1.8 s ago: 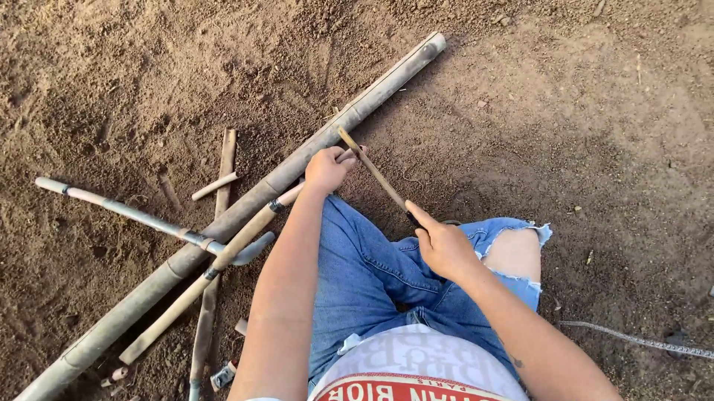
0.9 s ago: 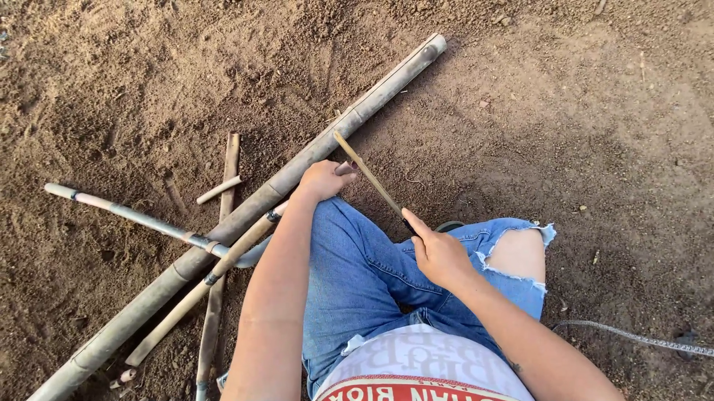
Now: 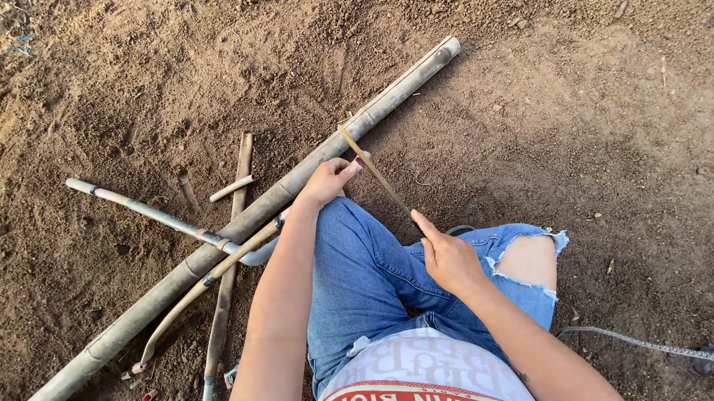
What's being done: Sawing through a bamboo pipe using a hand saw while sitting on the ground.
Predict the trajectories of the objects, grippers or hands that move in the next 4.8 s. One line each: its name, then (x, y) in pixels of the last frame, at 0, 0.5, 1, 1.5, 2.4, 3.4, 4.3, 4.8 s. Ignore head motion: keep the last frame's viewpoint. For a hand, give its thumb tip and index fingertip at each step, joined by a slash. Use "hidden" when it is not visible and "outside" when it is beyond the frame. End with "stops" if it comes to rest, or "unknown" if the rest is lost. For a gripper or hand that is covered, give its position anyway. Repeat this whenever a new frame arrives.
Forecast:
hand saw: (384, 184) (374, 184) (377, 184) (379, 187) (376, 184) (365, 172) (372, 180) (380, 189)
right hand: (429, 239)/(415, 209) (425, 234)/(409, 207) (427, 233)/(409, 204) (424, 234)/(407, 205) (406, 212)/(391, 185) (407, 216)/(391, 188) (413, 226)/(397, 199) (417, 233)/(401, 206)

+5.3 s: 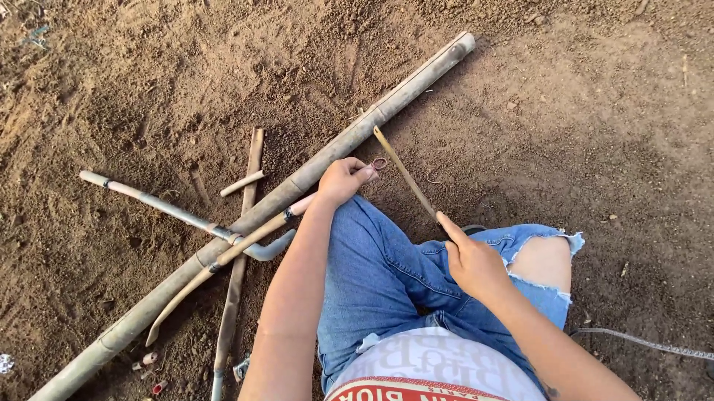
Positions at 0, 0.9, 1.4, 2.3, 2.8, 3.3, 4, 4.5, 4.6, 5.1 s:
hand saw: (414, 186) (403, 199) (404, 188) (400, 193) stops
curved bamboo pipe with black bands: (257, 235) (259, 235) (265, 255) (273, 260) (274, 259) (274, 259) (274, 257) (265, 257) (263, 263) (255, 257)
left hand: (370, 173)/(368, 174) (371, 185)/(364, 168) (366, 160)/(363, 160) (363, 160)/(361, 164) (367, 166)/(359, 161) (369, 164)/(361, 164) (368, 162)/(362, 161) (369, 173)/(359, 166) stops
right hand: (452, 244)/(439, 214) (446, 255)/(431, 225) (444, 247)/(432, 215) (443, 248)/(427, 217) (441, 248)/(424, 218) (437, 254)/(421, 221) (434, 248)/(420, 217) stops

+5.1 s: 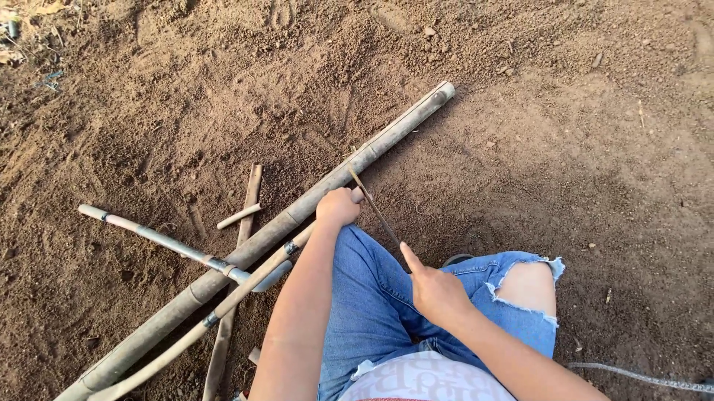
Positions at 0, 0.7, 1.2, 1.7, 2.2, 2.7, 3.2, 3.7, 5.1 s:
hand saw: (383, 219) (385, 207) (390, 217) (389, 218) (393, 236) (416, 229) (408, 232) (405, 226) (438, 202)
curved bamboo pipe with black bands: (245, 287) (255, 278) (255, 277) (254, 276) (256, 277) (266, 275) (267, 276) (268, 277) (276, 274)
left hand: (357, 205)/(350, 201) (365, 202)/(359, 197) (364, 204)/(359, 197) (363, 203)/(358, 197) (367, 203)/(361, 197) (370, 201)/(363, 192) (368, 195)/(363, 195) (365, 195)/(363, 193) (366, 195)/(361, 180)
right hand: (417, 272)/(404, 243) (419, 259)/(406, 230) (423, 270)/(409, 240) (424, 273)/(410, 243) (427, 274)/(418, 244) (448, 293)/(446, 258) (439, 294)/(437, 258) (440, 291)/(434, 254) (462, 268)/(457, 230)

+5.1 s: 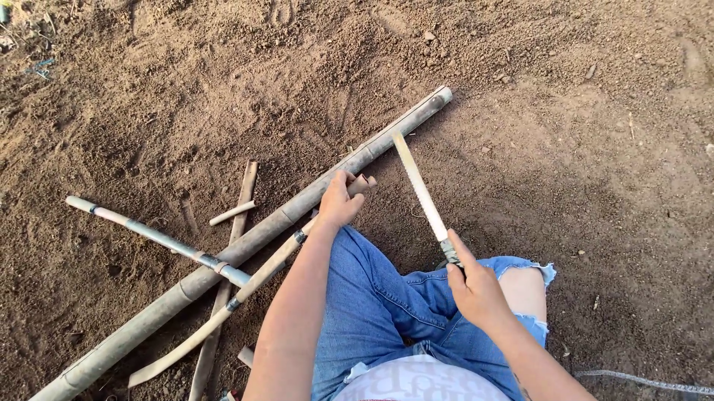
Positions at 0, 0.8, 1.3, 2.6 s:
hand saw: (430, 205) (393, 210) (379, 189) (376, 195)
right hand: (451, 271)/(448, 233) (426, 268)/(416, 236) (407, 243)/(397, 213) (403, 242)/(392, 217)

